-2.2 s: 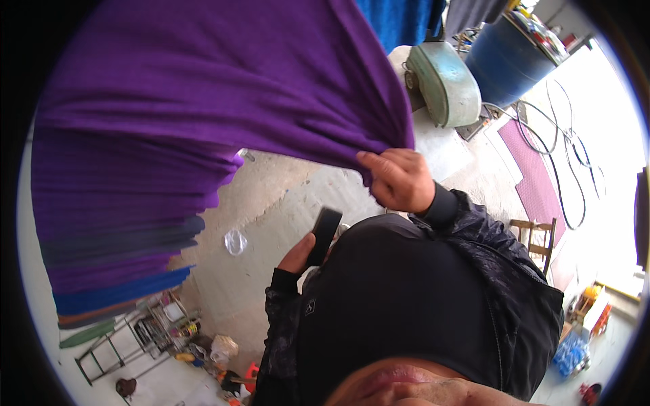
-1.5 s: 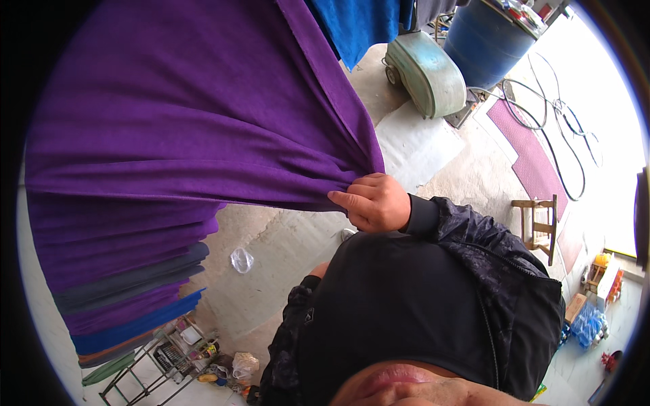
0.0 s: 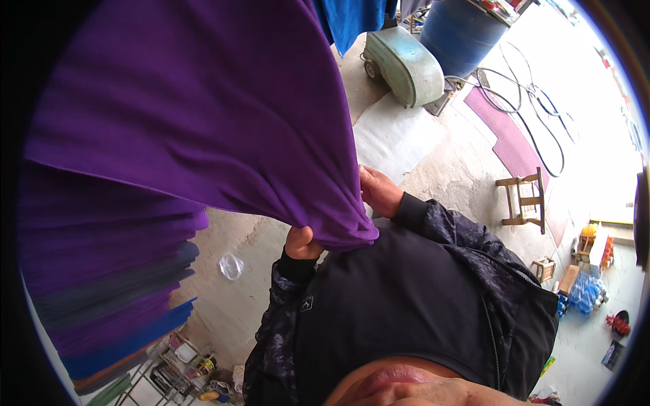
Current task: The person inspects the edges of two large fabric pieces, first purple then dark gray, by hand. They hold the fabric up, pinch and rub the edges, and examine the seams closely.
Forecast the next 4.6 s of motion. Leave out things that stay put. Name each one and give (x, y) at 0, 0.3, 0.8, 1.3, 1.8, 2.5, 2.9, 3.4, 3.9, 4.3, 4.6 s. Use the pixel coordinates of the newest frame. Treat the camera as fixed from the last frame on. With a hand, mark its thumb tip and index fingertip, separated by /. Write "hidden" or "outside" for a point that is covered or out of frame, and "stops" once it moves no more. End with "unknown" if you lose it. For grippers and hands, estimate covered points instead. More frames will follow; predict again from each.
large purple cloth: (218, 112) (221, 115) (281, 143) (308, 148) (262, 103) (256, 133) (269, 139) (260, 138) (277, 153) (275, 154) (270, 157)
left hand: (303, 230)/(321, 191) (317, 254)/(327, 206) (323, 261)/(311, 247) (254, 309)/(255, 298) (367, 218)/(359, 207) (381, 222)/(377, 209) (355, 229)/(355, 212) (395, 230)/(366, 203) (381, 235)/(352, 211) (381, 233)/(351, 207) (387, 233)/(352, 205)
right hand: (359, 163)/(337, 170) (347, 184)/(322, 189) (430, 142)/(415, 134) (455, 115)/(445, 115) (407, 183)/(396, 183) (395, 229)/(381, 220) (390, 214)/(378, 202) (387, 221)/(372, 210) (382, 214)/(369, 203) (385, 227)/(368, 217) (383, 226)/(368, 217)

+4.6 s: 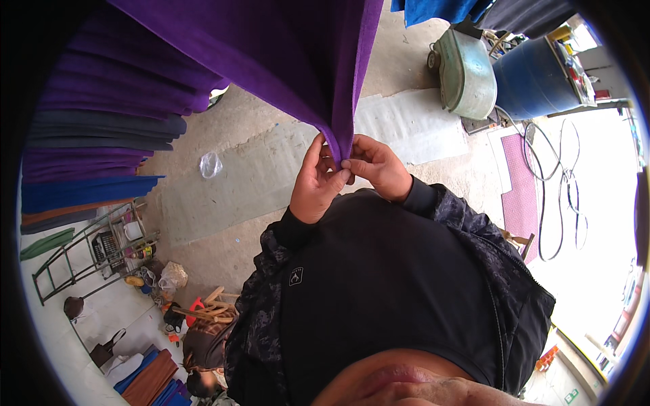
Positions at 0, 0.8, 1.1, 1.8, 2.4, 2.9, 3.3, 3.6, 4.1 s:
large purple cloth: (274, 51) (278, 47) (272, 46) (263, 51) (255, 15) (259, 5) (268, 8) (270, 23) (271, 11)
left hand: (345, 172)/(328, 130) (350, 169)/(327, 125) (335, 169)/(320, 131) (286, 196)/(285, 139) (228, 128)/(228, 88) (252, 127)/(249, 87) (304, 128)/(301, 120) (314, 129)/(317, 131) (374, 167)/(359, 161)
right hand: (345, 163)/(335, 149) (352, 157)/(332, 139) (358, 161)/(338, 139) (332, 147)/(333, 129) (372, 130)/(357, 126) (390, 130)/(382, 113) (391, 145)/(380, 131) (396, 157)/(382, 145) (382, 151)/(374, 137)

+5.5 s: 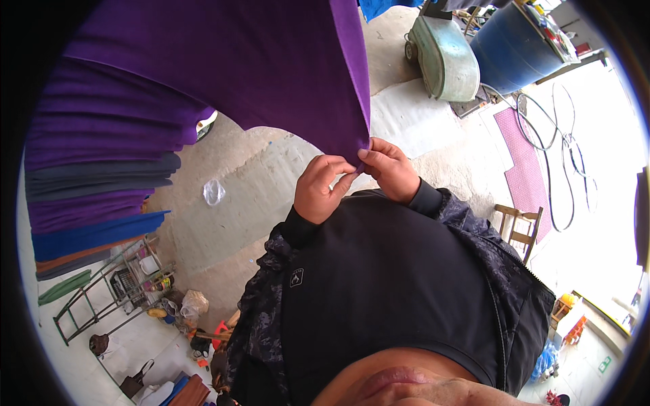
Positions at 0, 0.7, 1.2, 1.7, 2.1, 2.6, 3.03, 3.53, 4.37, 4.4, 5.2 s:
large purple cloth: (249, 61) (245, 67) (236, 65) (234, 70) (236, 70) (238, 64) (237, 66) (237, 63) (233, 55) (233, 55) (236, 60)
left hand: (353, 175)/(349, 167) (342, 176)/(335, 167) (336, 176)/(341, 170) (335, 181)/(341, 173) (333, 184)/(343, 171) (343, 178)/(343, 167) (342, 177)/(348, 165) (342, 171)/(343, 165) (337, 159)/(333, 144) (337, 159)/(332, 143) (338, 169)/(340, 148)
right hand: (363, 151)/(354, 153) (360, 155)/(349, 163) (349, 181)/(346, 172) (352, 180)/(347, 177) (354, 183)/(351, 182) (357, 179)/(353, 178) (354, 179)/(352, 176) (355, 176)/(355, 171) (359, 181)/(359, 179) (360, 181)/(359, 179) (353, 170)/(351, 168)

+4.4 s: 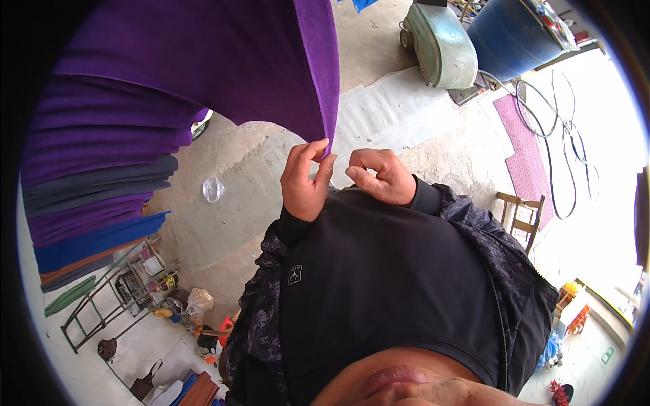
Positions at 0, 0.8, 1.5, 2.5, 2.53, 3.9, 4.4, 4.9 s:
large purple cloth: (218, 56) (222, 62) (225, 63) (232, 56) (233, 51) outside outside outside
left hand: (331, 156)/(325, 140) (333, 165)/(334, 144) (339, 172)/(337, 147) (265, 141)/(286, 125) (259, 142)/(278, 127) (291, 149)/(301, 154) (426, 148)/(420, 134) (478, 60)/(472, 66)
right hand: (356, 177)/(355, 175) (348, 166)/(346, 164) (347, 168)/(347, 171) (407, 167)/(386, 181) (416, 162)/(394, 177) (418, 142)/(414, 155) (428, 187)/(436, 184) (492, 118)/(492, 127)

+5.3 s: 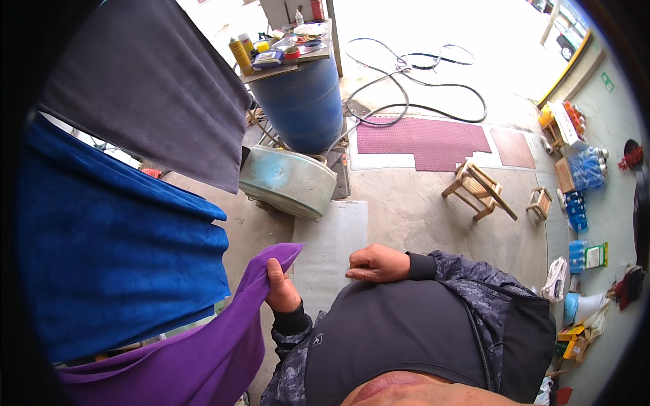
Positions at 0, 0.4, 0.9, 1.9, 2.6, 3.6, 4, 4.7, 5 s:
large purple cloth: (193, 360) (189, 349) (190, 349) (146, 361) stops
large dark gray cloth: (157, 96) (157, 96) (157, 96) (157, 96) (181, 38) outside (227, 6) (231, 7) (245, 10)
left hand: (271, 260)/(272, 257) (242, 248)/(240, 242) (242, 234)/(242, 228) (207, 212)/(205, 218) (253, 149)/(252, 160) (326, 125)/(315, 135) (311, 92)/(304, 96) (284, 153)/(284, 146) (265, 213)/(267, 206)
right hand: (350, 277)/(361, 273) (334, 254)/(345, 250) (349, 200)/(356, 197) (356, 125)/(361, 127) (342, 108)/(345, 111) (300, 85)/(293, 97) (315, 89)/(308, 92) (342, 79)/(322, 85) (316, 65)/(307, 68)

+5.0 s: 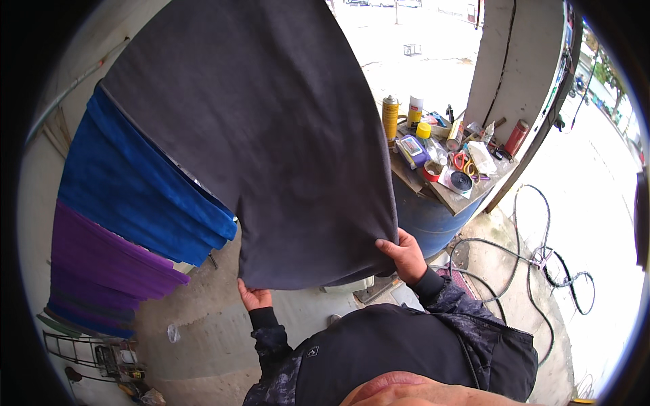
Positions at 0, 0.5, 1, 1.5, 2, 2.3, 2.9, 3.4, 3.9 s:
large dark gray cloth: (274, 142) (270, 151) (265, 138) (250, 141) (244, 144) (244, 145) (247, 143) (245, 144) (242, 147)
left hand: (238, 277)/(245, 275) (216, 295)/(210, 284) (295, 271)/(289, 258) (356, 290)/(354, 282) (359, 298)/(354, 294) (358, 298)/(350, 294) (352, 285)/(346, 283) (353, 289)/(348, 284) (354, 292)/(338, 277)
right hand: (379, 242)/(375, 232) (384, 230)/(380, 224) (359, 243)/(354, 229) (351, 268)/(344, 261) (353, 276)/(347, 271) (354, 279)/(349, 275) (354, 275)/(351, 269) (350, 277)/(348, 270) (347, 291)/(337, 277)

